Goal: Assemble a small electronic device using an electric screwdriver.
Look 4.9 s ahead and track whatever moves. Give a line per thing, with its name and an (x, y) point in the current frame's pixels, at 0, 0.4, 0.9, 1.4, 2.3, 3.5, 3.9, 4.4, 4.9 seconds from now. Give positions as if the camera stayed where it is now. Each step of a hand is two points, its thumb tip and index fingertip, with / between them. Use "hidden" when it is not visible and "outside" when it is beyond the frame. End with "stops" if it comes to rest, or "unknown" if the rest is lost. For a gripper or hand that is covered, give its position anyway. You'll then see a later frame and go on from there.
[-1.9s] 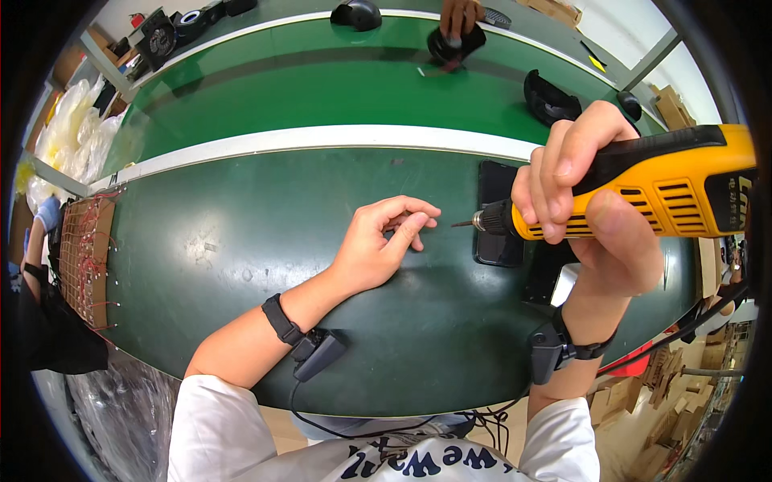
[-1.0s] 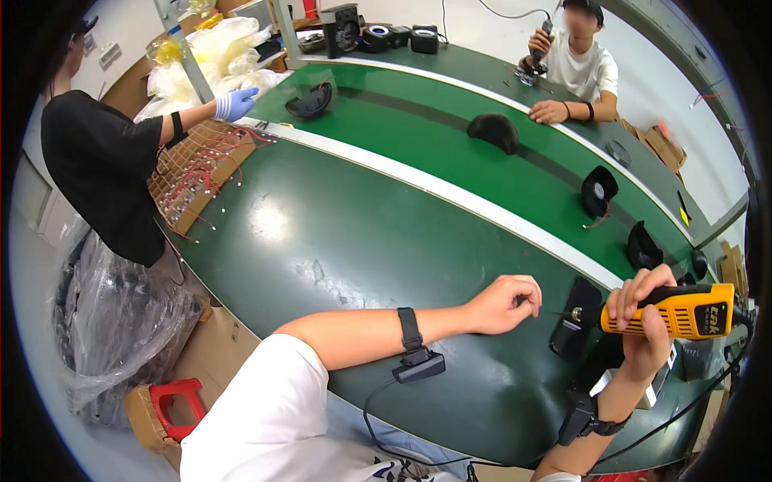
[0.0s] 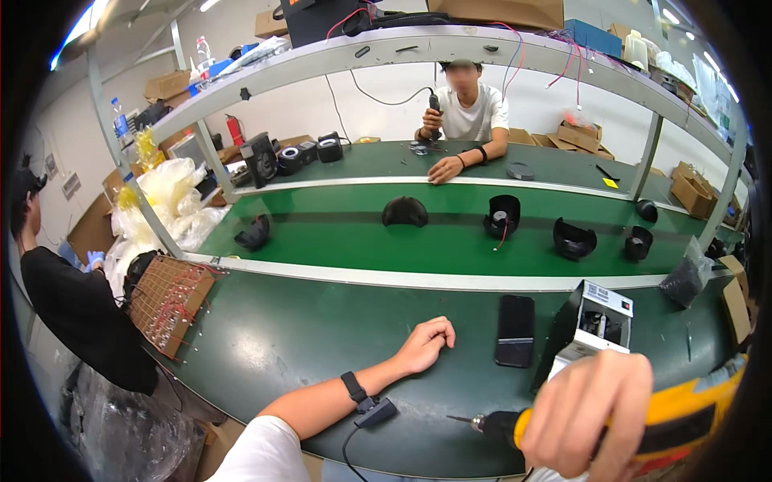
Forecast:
yellow and black electric screwdriver: (639, 422) (620, 405) (664, 391) (697, 345) (508, 332) (622, 312) (621, 327) (565, 344) (551, 343)
black speaker housing with silver driver and red wire: (252, 234) (252, 234) (252, 234) (252, 234) (252, 234) (400, 299) (479, 387) stops
left hand: (442, 339)/(448, 344) (444, 342)/(450, 346) (441, 346)/(447, 351) (422, 315)/(426, 320) (297, 250)/(286, 249) (400, 310)/(380, 285) (459, 403)/(453, 370) (449, 413)/(466, 393) (451, 413)/(467, 405)
right hand: outside (707, 393)/(686, 433) (644, 467)/(651, 446) (639, 430)/(614, 403) (493, 333)/(496, 316) (562, 331)/(572, 305) (611, 332)/(594, 286) (538, 352)/(536, 319) (545, 346)/(542, 315)

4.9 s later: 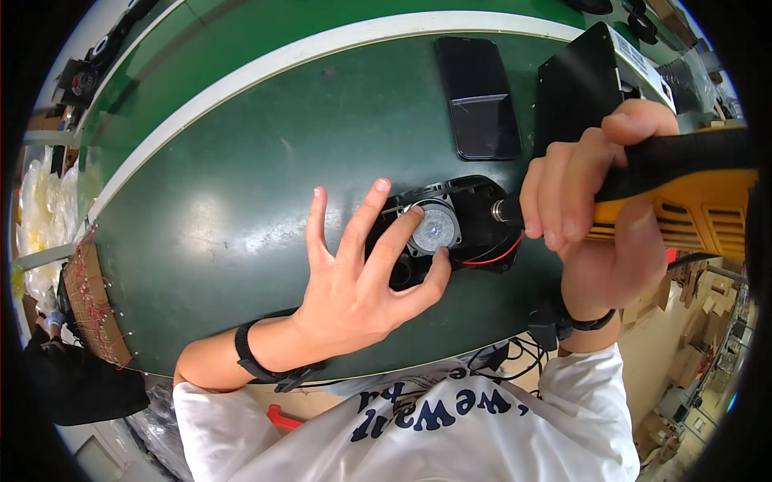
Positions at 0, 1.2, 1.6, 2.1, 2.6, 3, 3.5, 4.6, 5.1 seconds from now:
yellow and black electric screwdriver: (657, 193) (614, 210) (610, 210) (607, 214) (600, 216) (602, 215) (603, 211) (598, 217) (597, 220)
left hand: (413, 267)/(435, 257) (418, 280)/(423, 255) (417, 279)/(422, 249) (419, 283)/(420, 253) (418, 279)/(421, 247) (425, 278)/(411, 253) (428, 277)/(426, 236) (426, 281)/(433, 243) (422, 284)/(431, 243)
right hand: (654, 207)/(598, 87) (671, 291)/(632, 100) (672, 314)/(628, 101) (678, 302)/(637, 92) (678, 300)/(636, 124) (674, 306)/(641, 130) (669, 297)/(638, 131) (655, 321)/(640, 151) (663, 329)/(644, 153)

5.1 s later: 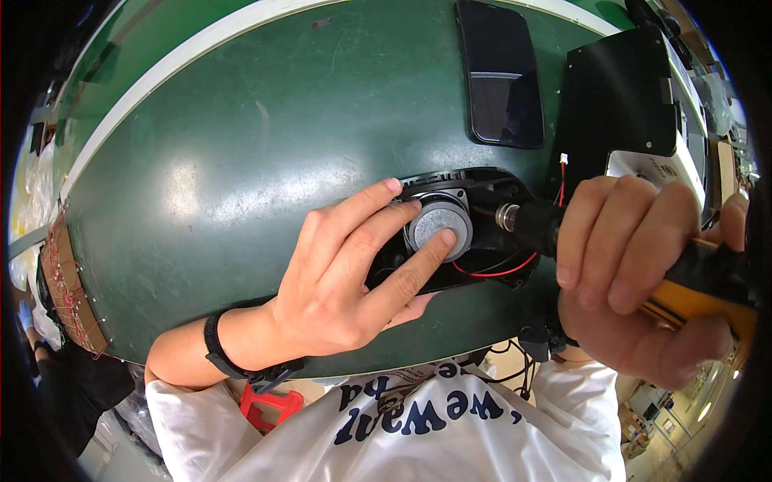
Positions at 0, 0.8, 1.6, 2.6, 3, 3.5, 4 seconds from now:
yellow and black electric screwdriver: (666, 272) (664, 272) (679, 284) (677, 288) (687, 287) (683, 291) (675, 292)
left hand: (416, 283)/(433, 238) (422, 284)/(435, 241) (411, 279)/(435, 266) (407, 280)/(435, 262) (402, 274)/(433, 252) (407, 280)/(434, 245) (414, 282)/(438, 243)
right hand: (693, 402)/(742, 224) (690, 401)/(738, 228) (686, 406)/(740, 252) (684, 403)/(723, 239) (685, 399)/(735, 233) (684, 403)/(741, 236) unknown

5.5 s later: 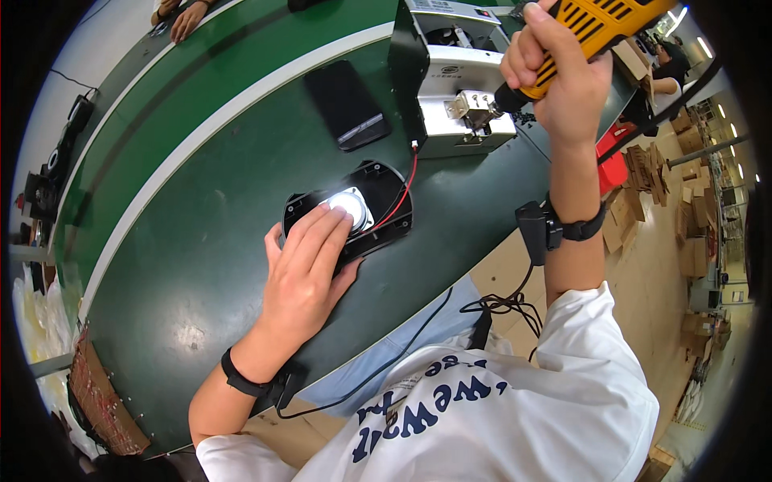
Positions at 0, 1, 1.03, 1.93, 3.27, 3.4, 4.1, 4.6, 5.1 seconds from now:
yellow and black electric screwdriver: (579, 30) (296, 137) (297, 137) (281, 151) (420, 81) (468, 70) (573, 54) (493, 109) (387, 150)
left hand: (345, 264)/(350, 218) (358, 258)/(360, 234) (358, 257)/(360, 234) (367, 265)/(358, 228) (356, 260)/(358, 228) (353, 266)/(356, 228) (345, 267)/(349, 230) (354, 260)/(360, 236) (359, 256)/(362, 233)
right hand: (537, 11)/(535, 8) (328, 135)/(231, 93) (327, 134)/(233, 95) (294, 157)/(217, 112) (485, 6)/(420, 27) (518, 3)/(514, 70) (569, 22)/(559, 5) (557, 75)/(526, 68) (427, 187)/(380, 83)

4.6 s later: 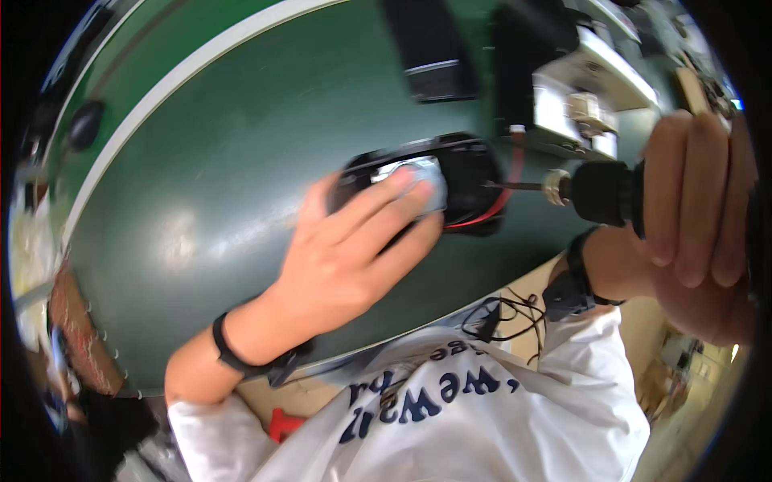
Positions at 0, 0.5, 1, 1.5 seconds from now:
yellow and black electric screwdriver: (688, 199) (626, 219) (611, 222) (592, 261)

